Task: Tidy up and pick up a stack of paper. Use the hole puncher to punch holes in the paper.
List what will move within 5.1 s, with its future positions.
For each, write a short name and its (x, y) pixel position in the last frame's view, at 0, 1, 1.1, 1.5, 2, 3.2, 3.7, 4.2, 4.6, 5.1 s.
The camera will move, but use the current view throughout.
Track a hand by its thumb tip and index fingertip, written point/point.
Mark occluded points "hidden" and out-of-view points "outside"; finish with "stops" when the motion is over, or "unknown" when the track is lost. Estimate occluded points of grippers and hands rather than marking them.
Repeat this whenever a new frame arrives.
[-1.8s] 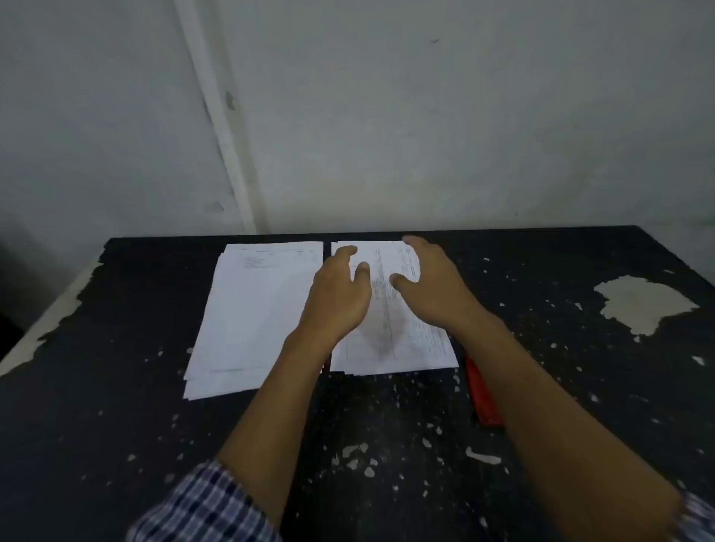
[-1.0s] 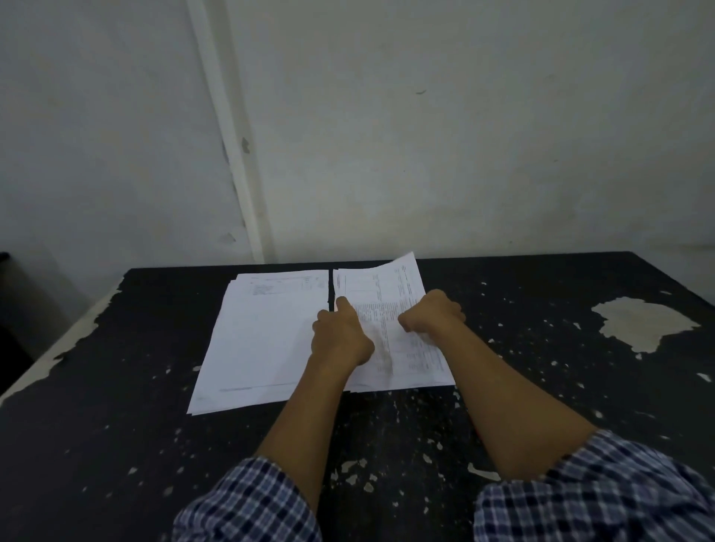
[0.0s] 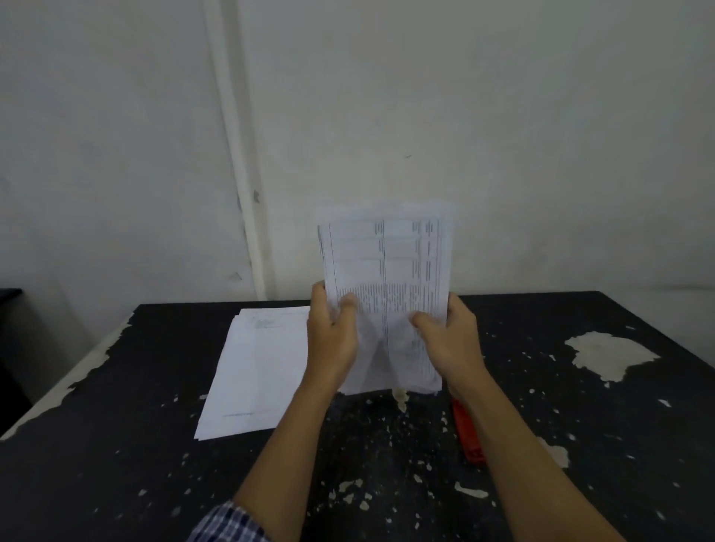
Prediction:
paper stack printed with a full-page table: (387, 302) (391, 277) (374, 280) (355, 370) (359, 369) (356, 331) (368, 340) (392, 400) (393, 409) (397, 429)
left hand: (348, 292)/(346, 281) (338, 331)/(305, 318) (315, 326)/(292, 312) (276, 348)/(270, 318) (297, 383)/(276, 360) (304, 369)/(288, 352) (340, 404)/(326, 383) (358, 370)/(352, 353) (372, 402)/(361, 375) (378, 420)/(375, 397)
right hand: (415, 313)/(422, 287) (396, 314)/(404, 294) (403, 318)/(409, 302) (431, 356)/(435, 326) (421, 387)/(430, 360) (432, 339)/(479, 321) (419, 345)/(414, 332) (426, 361)/(417, 370) (424, 370)/(413, 376) (482, 392)/(487, 381)

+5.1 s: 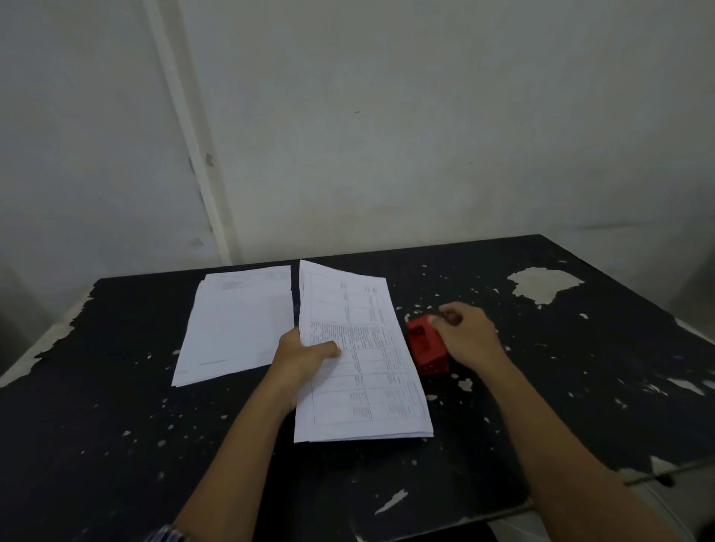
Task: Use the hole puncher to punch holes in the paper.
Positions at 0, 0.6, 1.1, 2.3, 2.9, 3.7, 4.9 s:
paper stack printed with a full-page table: (355, 351) (368, 353) (371, 352) (372, 347) (373, 353) stops
left hand: (340, 348)/(336, 330) (356, 349)/(351, 331) (358, 348)/(353, 330) (362, 336)/(357, 312) (359, 348)/(356, 329) (360, 348)/(356, 331) (359, 350)/(342, 334)
right hand: (430, 318)/(436, 310) (433, 321)/(433, 331) (430, 320)/(433, 340) (424, 320)/(427, 338) (418, 320)/(420, 302) (426, 323)/(423, 307) (428, 330)/(426, 314)

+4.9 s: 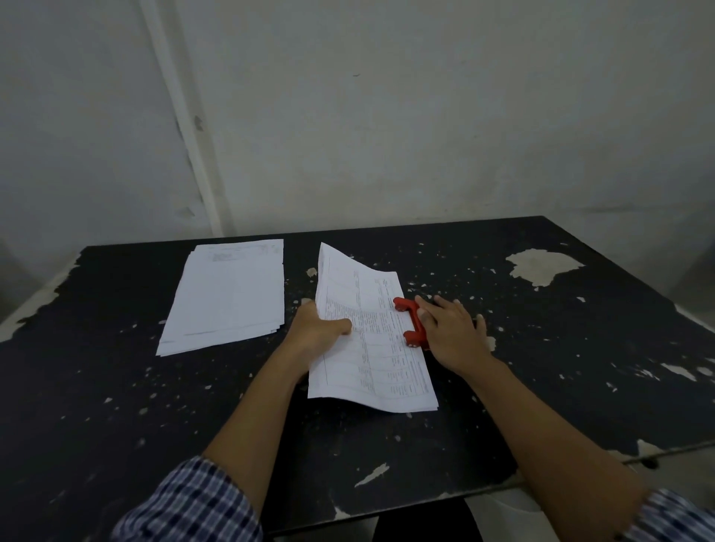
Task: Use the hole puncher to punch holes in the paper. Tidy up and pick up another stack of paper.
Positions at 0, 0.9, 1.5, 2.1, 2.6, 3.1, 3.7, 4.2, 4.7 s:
paper stack printed with a full-page table: (366, 332) (367, 330) (336, 336) (284, 378) (304, 388) (303, 419) (298, 414) stops
red hole puncher: (413, 322) (414, 319) (412, 319) (400, 316) stops
left hand: (349, 326)/(333, 310) (350, 327)/(337, 310) (321, 331)/(318, 313) (279, 365)/(287, 331) (293, 371)/(303, 340) (291, 396)/(299, 357) (224, 295)/(163, 286) (207, 293)/(187, 291) (211, 282)/(197, 278)
right hand: (421, 308)/(420, 292) (407, 301)/(409, 280) (406, 299)/(411, 281) (369, 303)/(385, 267) (384, 379)/(385, 362) (383, 404)/(398, 393) (298, 297)/(304, 293) (279, 291)/(281, 284) (280, 297)/(279, 288)

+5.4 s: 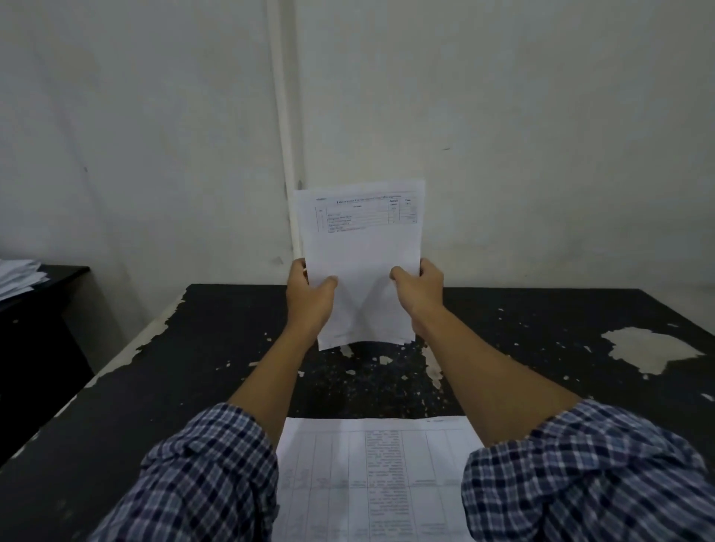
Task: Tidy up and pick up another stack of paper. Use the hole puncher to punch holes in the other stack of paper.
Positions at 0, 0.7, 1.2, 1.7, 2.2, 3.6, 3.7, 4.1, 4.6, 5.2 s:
mostly blank paper stack with a small table: (362, 265) (380, 277) (381, 252) (376, 248) (371, 273) (376, 273) (379, 272) (402, 274) (413, 321) (428, 362)
left hand: (332, 277)/(319, 263) (344, 287)/(333, 271) (337, 294)/(296, 301) (322, 280)/(305, 268) (314, 277)/(303, 264) (337, 327)/(327, 313) (348, 331)/(338, 318) (379, 327)/(375, 324) (386, 318)/(380, 312) (402, 361)/(394, 347)
right hand: (395, 273)/(398, 268) (401, 292)/(404, 278) (393, 280)/(400, 271) (426, 260)/(440, 252) (427, 278)/(429, 266) (440, 270)/(475, 251) (439, 275)/(474, 276) (439, 288)/(432, 286) (447, 305)/(438, 308) (501, 347)/(518, 359)

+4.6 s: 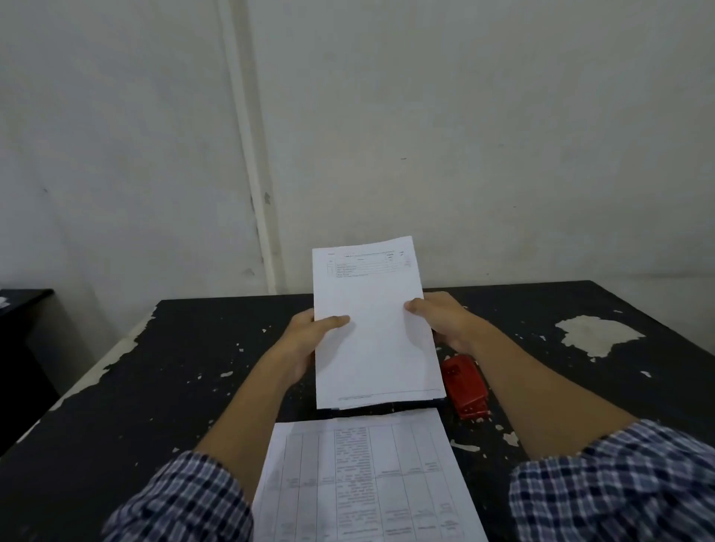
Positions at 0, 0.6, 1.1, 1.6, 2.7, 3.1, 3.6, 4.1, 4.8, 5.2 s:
mostly blank paper stack with a small table: (373, 321) (388, 358) (389, 378) (398, 378) (401, 377) (402, 378) (402, 377) (403, 379) (380, 371) (349, 368)
red hole puncher: (466, 387) (466, 387) (463, 384) (461, 377) (455, 376) (455, 377) (455, 378) (455, 378) stops
left hand: (350, 320)/(346, 315) (369, 360)/(361, 348) (372, 377)/(360, 366) (382, 377)/(373, 367) (385, 378)/(377, 367) (386, 380)/(375, 369) (385, 381)/(375, 369) (385, 380)/(372, 368) (362, 372)/(354, 360) (337, 363)/(338, 341)
right hand: (409, 304)/(401, 308) (462, 341)/(478, 352) (444, 347)/(451, 365) (445, 342)/(449, 359) (446, 368)/(447, 349) (446, 369)/(447, 346) (445, 372)/(448, 346) (444, 380)/(446, 346) (437, 349)/(442, 347) (438, 320)/(440, 307)

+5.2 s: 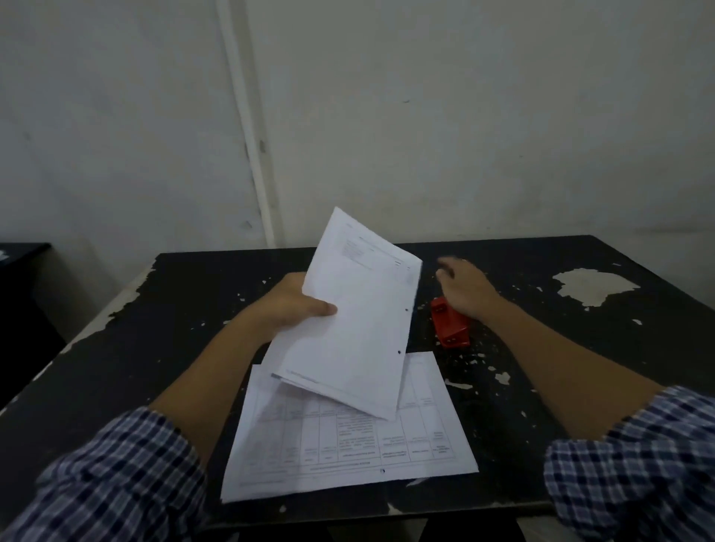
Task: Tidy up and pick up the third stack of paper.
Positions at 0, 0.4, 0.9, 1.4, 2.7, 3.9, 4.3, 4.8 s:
paper stack printed with a full-page table: (346, 432) (346, 432) (346, 432) (346, 432) (433, 476) hidden hidden hidden
mostly blank paper stack with a small table: (349, 313) (350, 340) (353, 379) (349, 407) (347, 410) (343, 372) (357, 291) (361, 272)
left hand: (337, 308)/(337, 288) (333, 323)/(342, 298) (337, 350)/(341, 327) (358, 389)/(356, 355) (364, 391)/(358, 353) (347, 346)/(347, 316) (339, 278)/(315, 253) (325, 292)/(306, 266)
right hand: (437, 269)/(439, 257) (412, 286)/(403, 276) (424, 359)/(417, 343) (414, 377)/(414, 359) (413, 378)/(420, 357) (438, 335)/(456, 312) (404, 301)/(411, 289) (397, 294)/(407, 270)

